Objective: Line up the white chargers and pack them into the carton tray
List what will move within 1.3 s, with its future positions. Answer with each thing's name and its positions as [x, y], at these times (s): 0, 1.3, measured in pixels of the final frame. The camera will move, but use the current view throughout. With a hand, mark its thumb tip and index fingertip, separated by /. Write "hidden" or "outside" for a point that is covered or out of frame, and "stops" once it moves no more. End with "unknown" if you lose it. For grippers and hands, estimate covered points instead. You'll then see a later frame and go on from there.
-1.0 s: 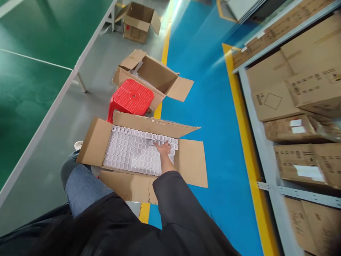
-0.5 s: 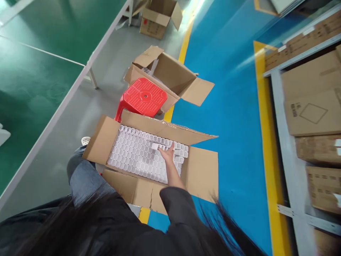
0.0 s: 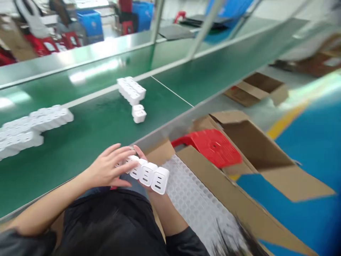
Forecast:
row of white chargers: [144, 173] [58, 128]
left hand: [127, 184]/[136, 161] [59, 134]/[54, 124]
right hand: [138, 163]/[132, 148] [73, 125]/[74, 116]

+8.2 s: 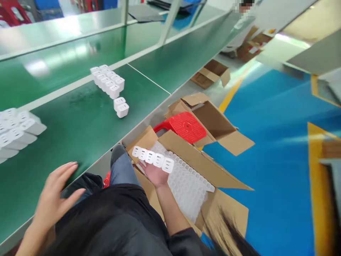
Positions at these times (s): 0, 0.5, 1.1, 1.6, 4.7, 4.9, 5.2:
row of white chargers: [153, 159] [15, 188] [6, 175] [1, 176] hidden hidden hidden
row of white chargers: hidden hidden hidden hidden [176, 157] [163, 162] [122, 173]
left hand: [80, 185]/[77, 168] [15, 201]/[10, 171] [7, 175]/[1, 165] [19, 178]/[16, 165] unknown
right hand: [162, 154]/[146, 149] [16, 184]/[5, 187] [21, 166]/[23, 162] [29, 169]/[24, 151] [175, 155]/[174, 155] [168, 159]/[155, 153] [126, 165]/[105, 160]

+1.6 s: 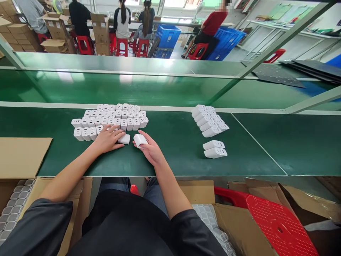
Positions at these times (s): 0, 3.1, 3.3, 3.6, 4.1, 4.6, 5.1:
row of white chargers: hidden [248, 249] [243, 241] [219, 213] [157, 138] [151, 136] [153, 135]
right hand: [139, 144]/[138, 131] [243, 243]/[238, 241] [247, 241]/[222, 216] [210, 203]/[181, 179] [165, 138]/[157, 131] [167, 138]/[164, 133] [169, 137]/[168, 132]

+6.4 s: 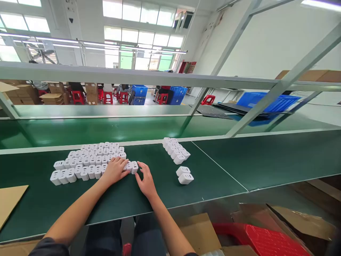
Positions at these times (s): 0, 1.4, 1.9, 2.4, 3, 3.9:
row of white chargers: hidden outside outside [191, 244] [107, 180] [71, 182]
right hand: [136, 171]/[136, 162] outside outside unknown

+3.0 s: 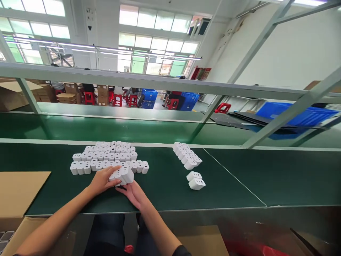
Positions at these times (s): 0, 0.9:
row of white chargers: [120, 176] [88, 173]
left hand: [119, 179]/[121, 167] [93, 180]/[94, 169]
right hand: [125, 176]/[121, 172] [122, 185]/[120, 173]

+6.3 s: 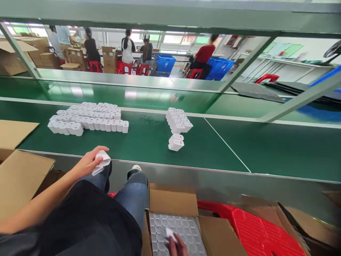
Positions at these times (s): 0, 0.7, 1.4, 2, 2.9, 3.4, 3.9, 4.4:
pair of white chargers: [101, 162] [96, 136] [93, 135] [93, 137] [94, 134] [93, 137] [86, 131] [80, 130]
single white charger: [171, 235] [108, 137] [110, 139] [109, 141] [109, 139] [107, 141] [100, 135] [86, 137]
left hand: [104, 156]/[107, 151] [101, 146]/[104, 125] [86, 141]/[94, 125] [92, 143]/[89, 126] [100, 142]/[96, 124] [96, 141]/[100, 127] [74, 129]/[74, 120] [69, 132]/[69, 122]
right hand: [158, 226]/[157, 211] [107, 130]/[107, 134] [103, 141]/[107, 130] [98, 141]/[99, 132] [107, 140]/[106, 129] [102, 143]/[99, 132] [90, 132]/[84, 123] [81, 128]/[78, 129]

